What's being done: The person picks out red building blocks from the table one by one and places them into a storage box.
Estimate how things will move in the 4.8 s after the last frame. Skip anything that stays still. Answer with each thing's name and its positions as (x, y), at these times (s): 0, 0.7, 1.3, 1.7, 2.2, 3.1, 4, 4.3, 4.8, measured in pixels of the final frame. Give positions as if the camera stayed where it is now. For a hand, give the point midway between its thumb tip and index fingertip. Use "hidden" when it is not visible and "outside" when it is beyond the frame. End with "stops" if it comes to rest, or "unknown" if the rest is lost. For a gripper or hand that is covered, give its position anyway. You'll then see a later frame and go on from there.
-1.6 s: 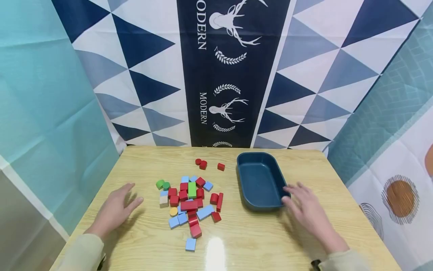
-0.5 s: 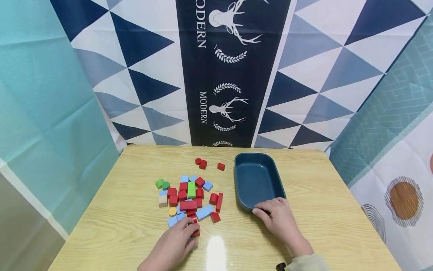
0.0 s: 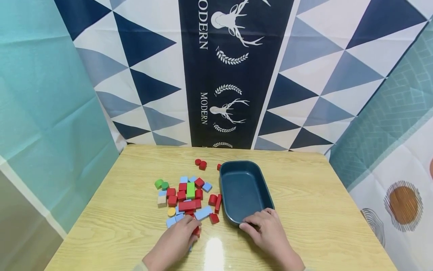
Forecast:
red cube block: (196, 230) (238, 201) stops
small red wedge block: (214, 218) (214, 218) (214, 218) (214, 218) (214, 218) (216, 213) (244, 176) (247, 182) (245, 186)
left hand: (208, 231) (249, 201) (249, 200) (249, 194) (223, 235) (223, 213) (253, 178) (255, 184) (252, 187)

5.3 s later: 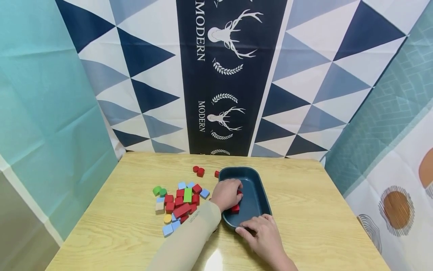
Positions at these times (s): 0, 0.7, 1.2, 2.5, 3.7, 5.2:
red cylinder block: hidden (188, 227) (188, 227) (189, 229) (241, 191) (242, 201)
left hand: (249, 192) (221, 196) (188, 211) (199, 232) (251, 192) (251, 202)

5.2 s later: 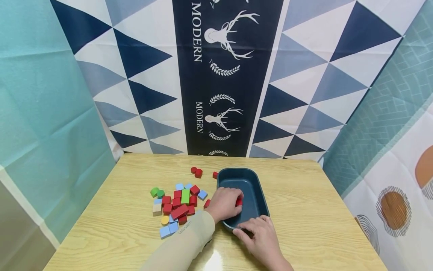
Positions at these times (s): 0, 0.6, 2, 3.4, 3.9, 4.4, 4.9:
long red rectangular block: (179, 212) (179, 212) (179, 212) (183, 211) (187, 212) (211, 194) (231, 184)
left hand: (249, 203) (249, 204) (247, 213) (191, 217) (192, 217) (218, 196) (237, 187)

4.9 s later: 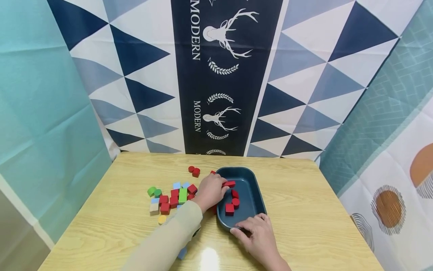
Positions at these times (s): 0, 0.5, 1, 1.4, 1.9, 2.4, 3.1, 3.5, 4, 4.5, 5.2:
long red rectangular block: (229, 184) (234, 189) (237, 194) (236, 195) (239, 198) stops
red cube block: (165, 209) (165, 209) (165, 209) (165, 209) (165, 209) (165, 209) (165, 209) (166, 207) (167, 205) (167, 204) (202, 182)
left hand: (235, 186) (237, 191) (241, 195) (240, 196) (241, 200) (240, 194) (233, 214) (205, 208) (175, 209) (174, 208) (212, 185)

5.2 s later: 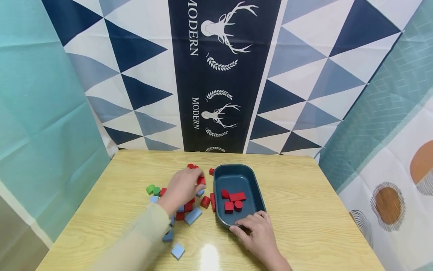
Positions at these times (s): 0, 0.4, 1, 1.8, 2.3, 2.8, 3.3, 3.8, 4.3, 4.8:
red cube block: (201, 181) (227, 180) (226, 185) stops
red cube block: (163, 192) (163, 192) (163, 192) (163, 192) (163, 192) (163, 192) (163, 192) (163, 192) (165, 193) (190, 178)
left hand: (211, 184) (237, 181) (236, 185) (236, 186) (237, 181) (235, 204) (220, 227) (172, 193) (173, 196) (198, 180)

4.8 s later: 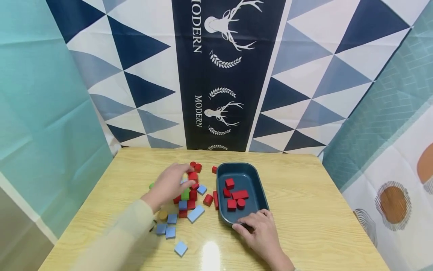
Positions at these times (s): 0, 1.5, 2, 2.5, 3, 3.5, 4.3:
red cube block: (193, 177) hidden hidden (228, 184) stops
left hand: (201, 179) (236, 182) (236, 182) (225, 177) (193, 185) (191, 192) (179, 206)

